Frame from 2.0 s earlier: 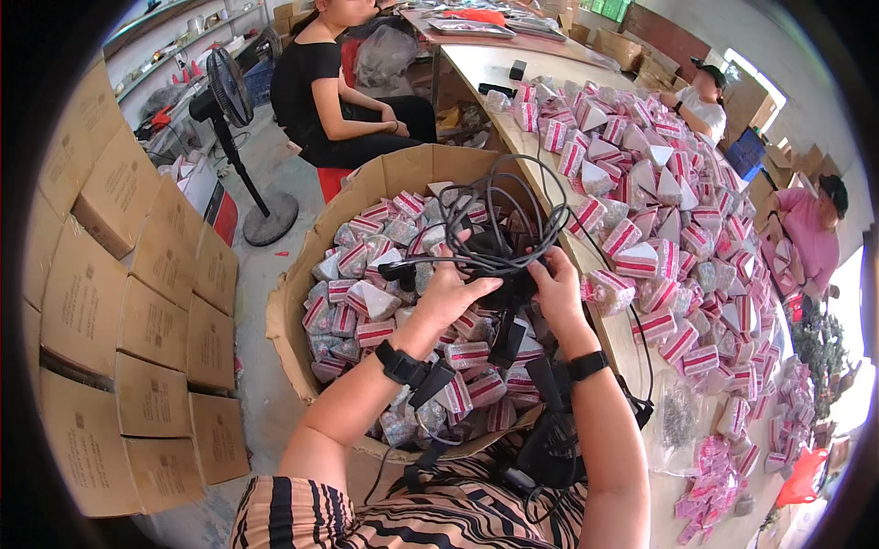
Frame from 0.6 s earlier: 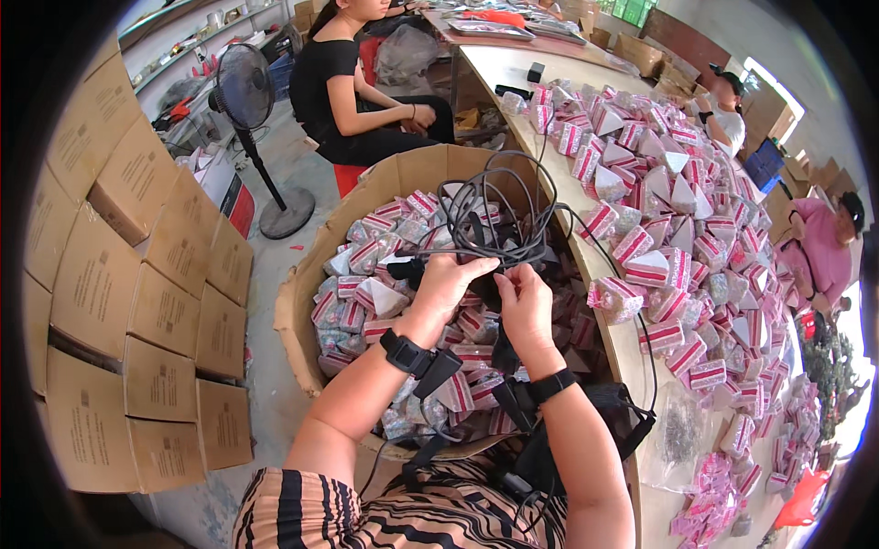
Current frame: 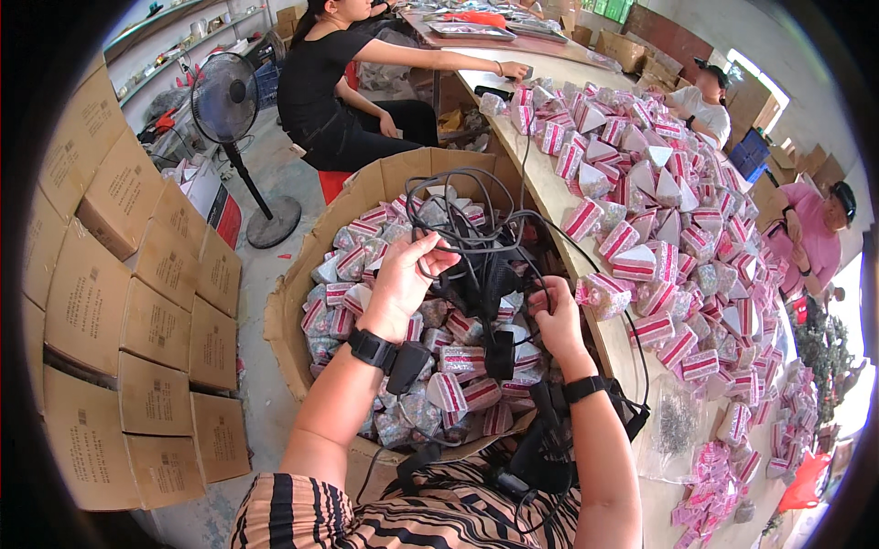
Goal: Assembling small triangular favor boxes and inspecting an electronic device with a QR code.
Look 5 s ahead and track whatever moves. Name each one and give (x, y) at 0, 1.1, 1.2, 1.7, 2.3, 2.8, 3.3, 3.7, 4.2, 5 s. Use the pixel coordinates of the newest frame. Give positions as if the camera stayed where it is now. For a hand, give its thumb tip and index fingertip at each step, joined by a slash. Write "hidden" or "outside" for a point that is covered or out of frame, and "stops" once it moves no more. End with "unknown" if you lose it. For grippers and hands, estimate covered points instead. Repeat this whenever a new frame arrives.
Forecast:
dark gray power bank: (526, 71) (526, 71) (526, 71) (358, 240) (441, 333) (477, 349) (488, 360) (489, 360) (498, 370) (516, 375)
left hand: (427, 234)/(432, 237) (327, 217)/(332, 232) (327, 216)/(330, 233) (355, 218)/(370, 223) (432, 305)/(459, 315) (477, 378)/(470, 321) (481, 378)/(480, 327) (481, 377)/(483, 329) (486, 390)/(487, 333) (499, 401)/(497, 342)
right hand: (534, 301)/(536, 294) (563, 317)/(553, 315) (571, 339)/(559, 316) (565, 369)/(552, 354) (529, 397)/(518, 390) (526, 341)/(530, 340) (512, 354)/(519, 348) (512, 357)/(515, 351) (517, 364)/(521, 361) (525, 373)/(528, 367)

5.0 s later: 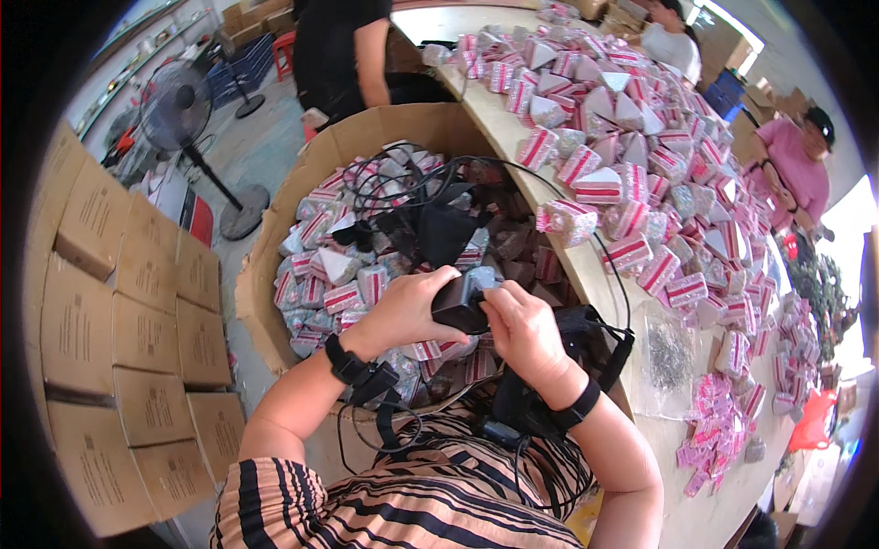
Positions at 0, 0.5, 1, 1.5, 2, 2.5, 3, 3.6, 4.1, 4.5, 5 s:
dark gray power bank: (463, 303) (462, 258) (350, 283) (369, 289) (339, 332) stops
black mesh cap with camera: (543, 384) (543, 384) (543, 384) (543, 384) (558, 371) (551, 355) (453, 322) (499, 349) stops
wrapped pink-striped triangular cake favor: (567, 222) (567, 222) (567, 222) (567, 222) (567, 222) (567, 222) (567, 222) (567, 222) (553, 257) (543, 280) (533, 303)
left hand: (465, 342)/(455, 281) (463, 292)/(451, 238) (371, 274)/(361, 266) (362, 282)/(350, 258) (500, 402)/(482, 385) (484, 358)/(483, 369) (388, 330)/(389, 343) (495, 261)/(503, 227) (529, 303)/(538, 299) (545, 315)/(560, 307) (522, 306)/(543, 290)
right hand: (485, 308)/(487, 300) (625, 308)/(624, 284) (637, 411)/(634, 394) (591, 423)/(589, 409) (547, 439)/(562, 443) (555, 430)/(554, 403) (481, 402)/(466, 359) (573, 405)/(577, 393) (543, 407)/(546, 392) (591, 468)/(600, 456) (680, 446)/(683, 443)

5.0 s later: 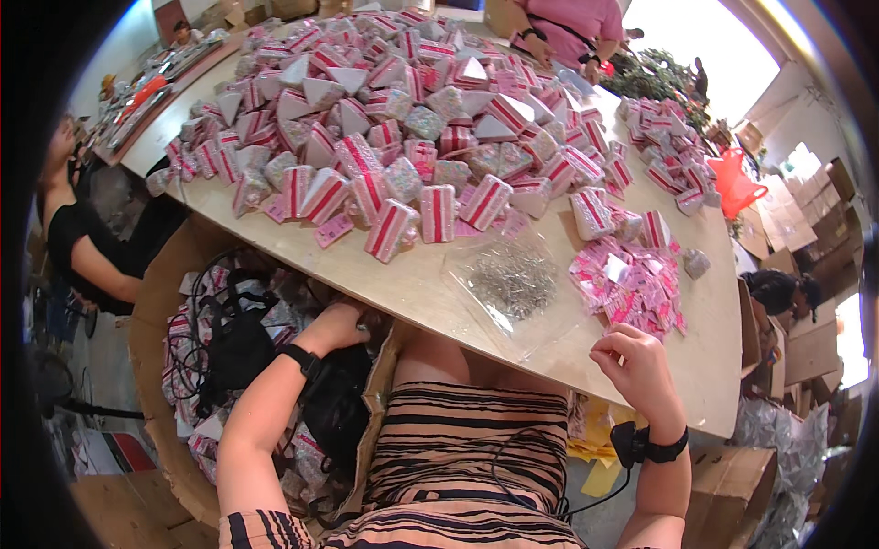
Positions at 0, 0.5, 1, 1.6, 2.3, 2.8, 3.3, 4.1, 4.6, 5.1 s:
wrapped pink-striped triangular cake favor: (368, 325) (331, 338) (404, 213) (419, 218) stops
small metal pin: hidden hidden hidden hidden (551, 260) (517, 269) (539, 290) hidden hidden hidden
left hand: (364, 333)/(372, 303) (331, 364)/(344, 324) (428, 258)/(432, 222) (414, 266)/(398, 211) (523, 274)/(524, 257) (513, 271)/(509, 267) (528, 290)/(526, 293) (546, 354)/(555, 331) (551, 348)/(554, 331) (556, 349)/(556, 335)
right hand: (596, 357)/(598, 351) (531, 306)/(527, 276) (515, 280)/(519, 276) (513, 265)/(516, 264) (552, 262)/(550, 265) (526, 272)/(528, 261) (553, 298)/(556, 292) (650, 300)/(651, 304) (643, 297)/(643, 297) (647, 285)/(647, 288)

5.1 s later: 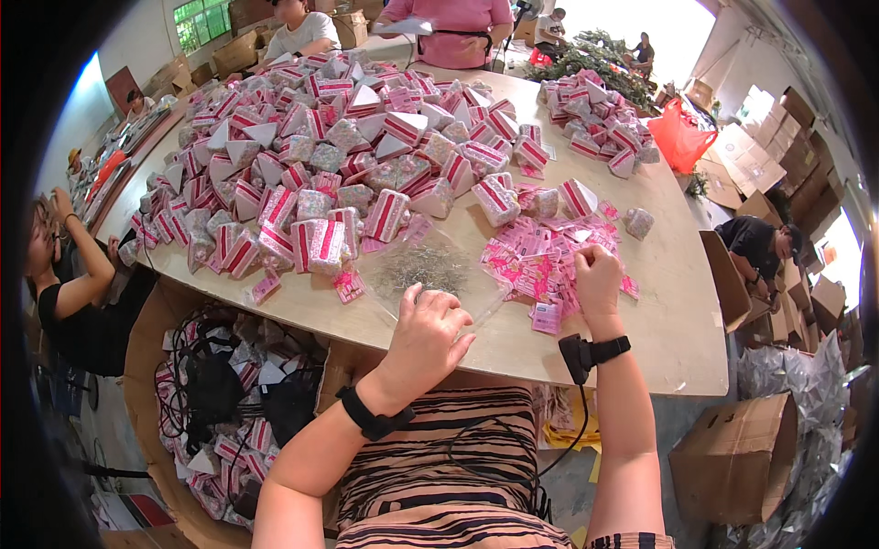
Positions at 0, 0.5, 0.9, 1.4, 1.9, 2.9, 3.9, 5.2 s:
small pink paper tag: hidden hidden (577, 248) (597, 216) (482, 376) (443, 420) (393, 406) (381, 381)
wrapped pink-striped triangular cake favor: hidden hidden hidden hidden hidden hidden (271, 434) (356, 368)
left hand: (471, 339)/(467, 325) (470, 339)/(466, 325) (467, 342)/(465, 329) (480, 338)/(476, 321) (480, 408)/(478, 397) (415, 428)/(410, 415) (279, 451)/(276, 436) (340, 376)/(345, 344)
right hand: (577, 255)/(579, 258) (575, 268)/(575, 271) (575, 250)/(577, 254) (641, 233)/(636, 241) (495, 393)/(498, 391) (436, 407)/(437, 408) (400, 427)/(391, 426) (385, 375)/(381, 370)

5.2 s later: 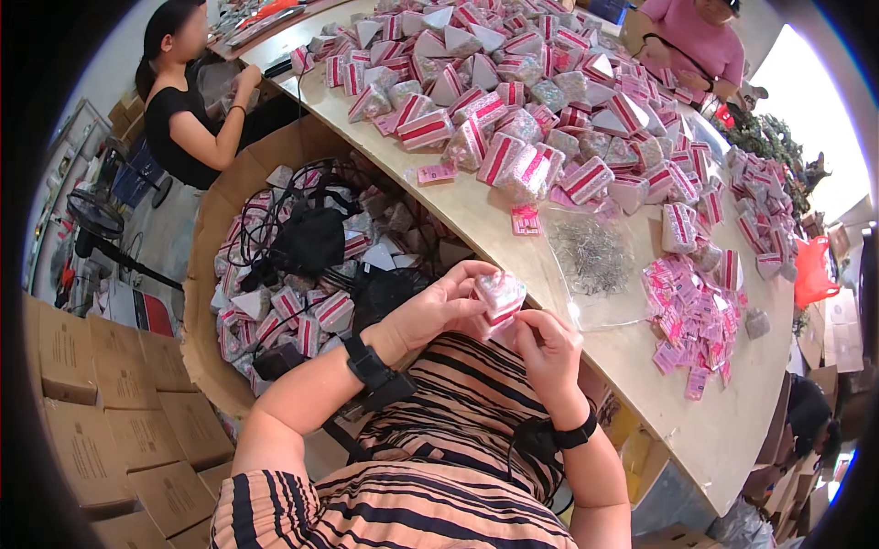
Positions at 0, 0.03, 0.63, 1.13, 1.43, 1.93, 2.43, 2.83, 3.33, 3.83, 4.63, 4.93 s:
small pink paper tag: (514, 327) (515, 326) hidden hidden hidden (518, 330) hidden hidden hidden hidden (734, 316) (734, 316)
wrapped pink-striped triangular cake favor: (497, 301) (499, 299) (496, 290) (499, 287) (501, 289) (515, 301) (648, 282) (741, 307) hidden hidden (759, 308) (759, 308)
left hand: (482, 299)/(495, 272) (487, 302)/(495, 272) (503, 305)/(500, 261) (503, 306)/(507, 261) (502, 308)/(513, 267) (509, 323)/(521, 277) (547, 311)/(547, 267) (564, 321)/(574, 283) (555, 326)/(549, 294) (534, 322)/(533, 294) (532, 319)/(534, 291) (533, 319)/(541, 289)
right hand: (521, 323)/(521, 316) (523, 323)/(523, 316) (532, 310)/(532, 307) (524, 312)/(523, 307) (518, 316)/(524, 317) (536, 319)/(539, 312) (671, 276)/(670, 265) (722, 312)/(749, 284) (714, 340)/(730, 324) (721, 299)/(737, 291) (681, 342)/(708, 304) (712, 331)/(731, 302)

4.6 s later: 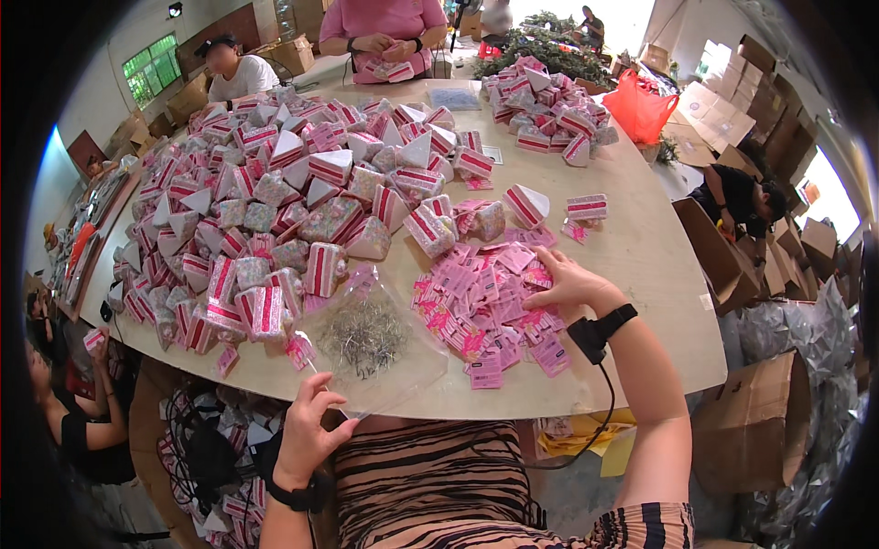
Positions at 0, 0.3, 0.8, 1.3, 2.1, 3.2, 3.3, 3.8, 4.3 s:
small pink paper tag: (573, 231) (573, 231) (573, 231) (575, 207) hidden hidden hidden hidden hidden
wrapped pink-striped triangular cake favor: (586, 207) (586, 207) (583, 209) (598, 183) (589, 169) (589, 169) (589, 169) hidden hidden
wrapped pink-striped triangular cake favor: (526, 206) (526, 206) (526, 206) (526, 206) (563, 184) (551, 168) (551, 168) hidden hidden
left hand: (356, 423)/(339, 402) (357, 422)/(342, 398) (361, 425)/(341, 400) (362, 425)/(341, 402) (363, 424)/(344, 401) (375, 422)/(353, 390) (371, 425)/(348, 390) (181, 452)/(190, 452) (206, 515)/(193, 506)
right hand: (528, 310)/(536, 247) (553, 273)/(557, 226) (587, 231)/(595, 195) (594, 193)/(607, 187) (572, 180)/(563, 183) (549, 300)/(544, 243) (564, 322)/(558, 264) (542, 390)/(511, 347) (453, 461)/(406, 430)

